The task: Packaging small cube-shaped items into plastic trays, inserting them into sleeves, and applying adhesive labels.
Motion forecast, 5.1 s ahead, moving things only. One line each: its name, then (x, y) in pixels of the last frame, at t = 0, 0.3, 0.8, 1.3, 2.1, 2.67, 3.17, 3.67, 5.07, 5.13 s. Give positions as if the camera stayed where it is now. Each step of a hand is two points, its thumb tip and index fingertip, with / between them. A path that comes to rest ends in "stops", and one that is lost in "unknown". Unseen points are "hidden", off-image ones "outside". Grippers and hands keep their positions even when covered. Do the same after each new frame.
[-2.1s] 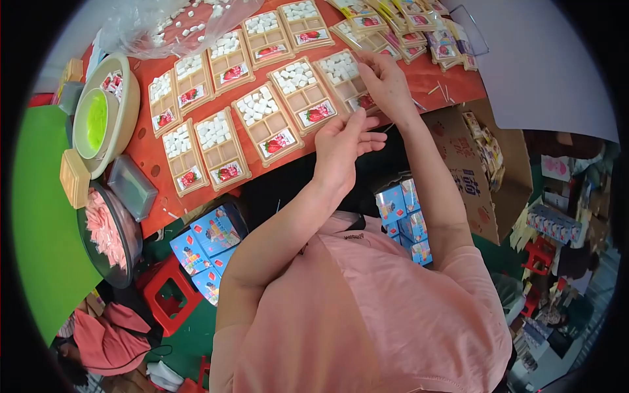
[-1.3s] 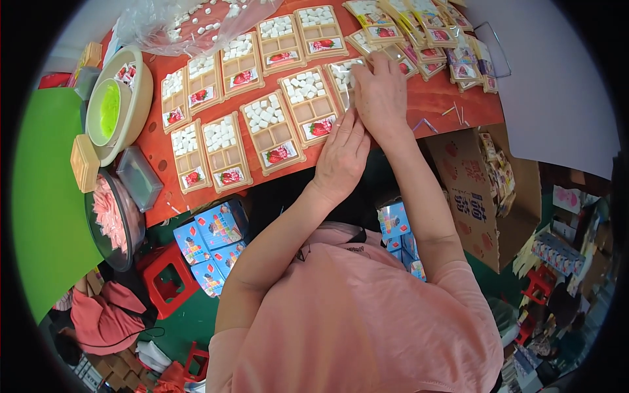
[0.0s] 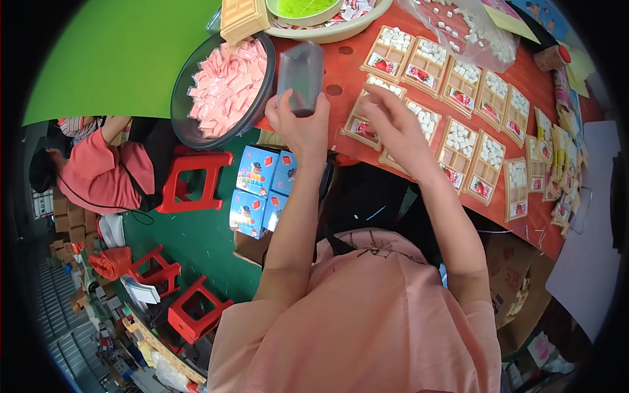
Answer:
stack of clear plastic lids: (300, 77) (313, 91) (366, 127) (425, 148) (452, 179) (309, 99) (303, 105) stops
clear plastic lid: hidden hidden hidden hidden (505, 152) (459, 136) (438, 145) (469, 169) (476, 200) (475, 201)
left hand: (321, 97)/(288, 89) (308, 120)/(310, 106) (322, 93)/(321, 73) (433, 147)/(428, 119) (458, 180)/(462, 153) (333, 98)/(291, 66) (449, 153)/(436, 111) (471, 157)/(484, 170) (458, 168)/(481, 205) (462, 173)/(480, 208)
right hand: (366, 107)/(363, 90) (327, 83)/(334, 69) (404, 181)/(402, 132) (445, 183)/(442, 169) (476, 178)/(475, 174) (472, 170)/(480, 158) (442, 170)/(437, 158) (458, 192)/(450, 193) (475, 205)/(463, 205) (474, 204)/(461, 204)

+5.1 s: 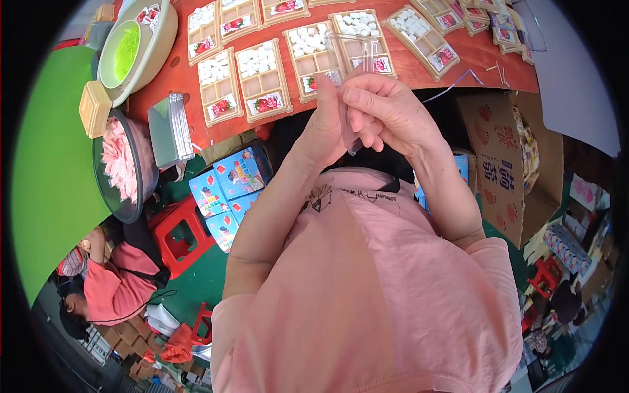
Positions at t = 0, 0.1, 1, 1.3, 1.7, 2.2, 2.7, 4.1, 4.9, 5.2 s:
beige tray of white cubes: (314, 59) (314, 59) (314, 59) (314, 59) (314, 59) (310, 59) (312, 61) (332, 54) stops
clear plastic lid: (356, 84) (356, 85) (363, 46) (363, 47) (357, 49) (374, 47) (368, 47) hidden hidden hidden
clear plastic lid: hidden hidden (327, 88) (367, 87) (344, 84) (312, 51) (313, 55) (332, 51) hidden hidden
left hand: (301, 71)/(383, 83) (306, 72)/(385, 87) (345, 74)/(306, 58) (380, 102)/(349, 60) (366, 87)/(340, 66) (338, 53)/(297, 24) (345, 71)/(303, 53) (320, 95)/(288, 72) (190, 134)/(160, 140) (165, 152)/(180, 136)
right hand: (349, 89)/(340, 99) (350, 90)/(339, 99) (389, 40)/(388, 50) (391, 44)/(396, 45) (338, 36)/(340, 18) (358, 39)/(357, 19) (348, 35)/(346, 19) (287, 57)/(269, 41) (185, 125)/(186, 117) (170, 134)/(172, 136)

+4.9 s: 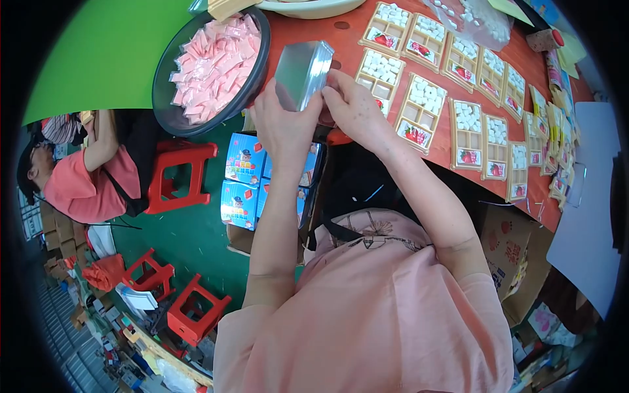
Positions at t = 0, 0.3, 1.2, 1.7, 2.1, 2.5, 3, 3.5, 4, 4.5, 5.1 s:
stack of clear plastic lids: (302, 75) (311, 82) (329, 83) (318, 79) (323, 77) (326, 77) (329, 79) (367, 97) (355, 97) (357, 102) (302, 76)
left hand: (313, 98)/(275, 79) (297, 97)/(310, 94) (313, 101)/(330, 97) (319, 98)/(318, 83) (325, 96)/(320, 82) (326, 96)/(321, 81) (322, 96)/(327, 84) (353, 117)/(367, 109) (343, 118)/(357, 109) (345, 125)/(357, 113) (299, 97)/(305, 86)
right hand: (324, 89)/(321, 81) (319, 86)/(311, 88) (333, 95)/(325, 98) (432, 118)/(424, 122) (443, 127)/(438, 130) (394, 105)/(421, 79) (402, 99)/(428, 84) (374, 100)/(361, 106) (360, 105)/(348, 109) (363, 108)/(350, 114) (396, 84)/(394, 90)

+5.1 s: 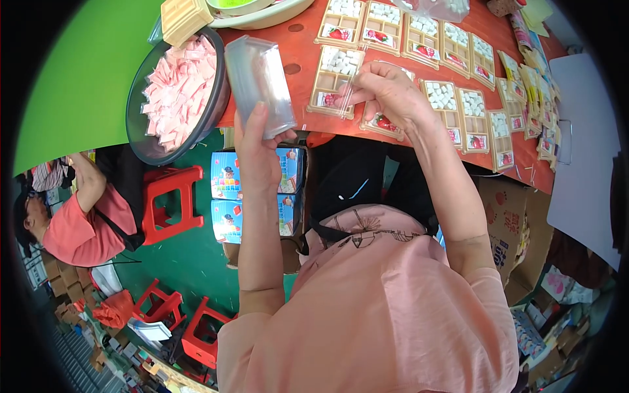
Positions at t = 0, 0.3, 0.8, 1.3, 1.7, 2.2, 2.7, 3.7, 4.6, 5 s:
stack of clear plastic lids: (260, 86) (266, 100) (259, 66) (259, 67) (259, 67) (259, 67) (259, 67) (281, 66) (252, 65) (271, 67)
clear plastic lid: (334, 84) (334, 81) (381, 87) (391, 82) (389, 95) (342, 82) (336, 81) hidden hidden hidden
clear plastic lid: hidden hidden hidden hidden hidden hidden hidden hidden (295, 56) (410, 45)
small white cube: hidden (307, 52) (307, 52) (324, 54) (337, 55) hidden hidden hidden hidden hidden
left hand: (260, 107)/(266, 95) (246, 132)/(272, 101) (285, 86)/(243, 73) (309, 62)/(309, 56) (332, 58)/(333, 54) (324, 70)/(316, 64) (325, 78)/(317, 73) (270, 81)/(277, 76) (270, 83)/(239, 72) (317, 72)/(290, 50)
right hand: (356, 75)/(355, 81) (356, 71)/(356, 76) (380, 72)/(381, 76) (394, 76)/(394, 81) (395, 86)/(395, 90) (366, 77)/(362, 76) (346, 75)/(347, 54) (303, 65)/(300, 65) (304, 59)/(306, 65) (412, 52)/(412, 57)

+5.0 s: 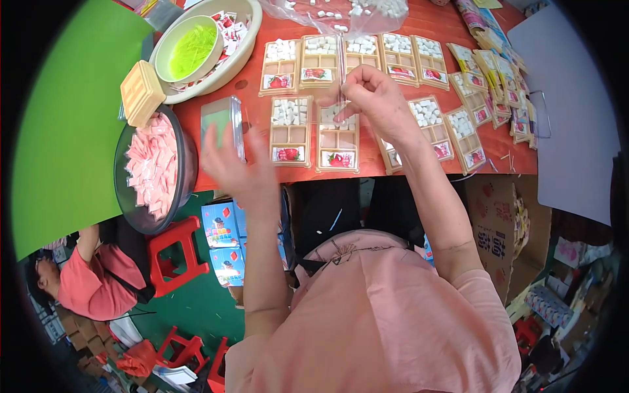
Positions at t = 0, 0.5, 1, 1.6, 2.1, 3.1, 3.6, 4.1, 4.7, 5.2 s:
clear plastic lid: (340, 79) (392, 80) (432, 85) (449, 79) (448, 73) (436, 60) (429, 58) (437, 61) stops
clear plastic lid: hidden hidden hidden hidden hidden (423, 65) (414, 66) (447, 92) (438, 93) (429, 98)
left hand: (260, 131)/(231, 119) (354, 81)/(378, 73) (394, 77)/(413, 79) (415, 79)/(420, 79) (429, 85)/(425, 82) (423, 59)/(419, 64) (414, 53)/(408, 57) (450, 81)/(444, 81) (434, 77)/(436, 79) (422, 85)/(401, 72)
right hand: (344, 85)/(346, 89) (386, 88)/(375, 88) (417, 91)/(407, 91) (432, 92)/(420, 92) (433, 93)/(423, 93) (444, 64)/(448, 62) (421, 61)/(430, 56) (460, 109)/(472, 97) (470, 96)/(479, 91) (453, 81)/(445, 80)

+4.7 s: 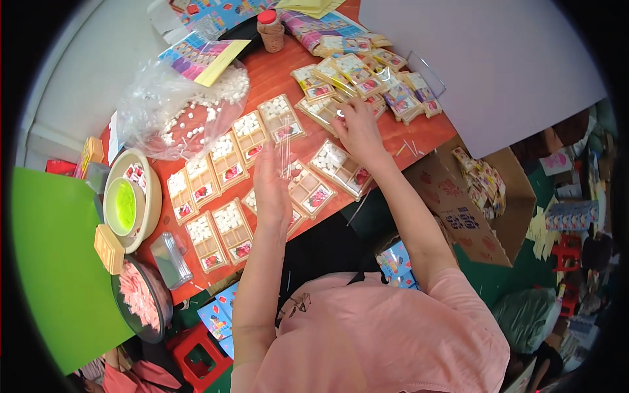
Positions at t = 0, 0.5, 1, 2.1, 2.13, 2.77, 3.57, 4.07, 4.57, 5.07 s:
clear plastic lid: (283, 152) (282, 159) (255, 137) (256, 135) (255, 136) (254, 138) hidden hidden hidden hidden
left hand: (267, 145)/(279, 139) (268, 155)/(258, 149) (242, 132)/(244, 133) (265, 158)/(257, 143) (265, 160)/(259, 145) (261, 163)/(259, 156) (182, 257)/(160, 261) (163, 264)/(170, 256) (190, 262)/(183, 267) (184, 260)/(188, 262)
right hand: (330, 122)/(337, 109) (290, 132)/(287, 134) (264, 126)/(267, 112) (266, 125)/(269, 114) (266, 125)/(268, 114) (261, 137)/(252, 124) (180, 230)/(182, 230) (163, 253)/(167, 255) (177, 245)/(177, 242) (179, 250)/(181, 250)

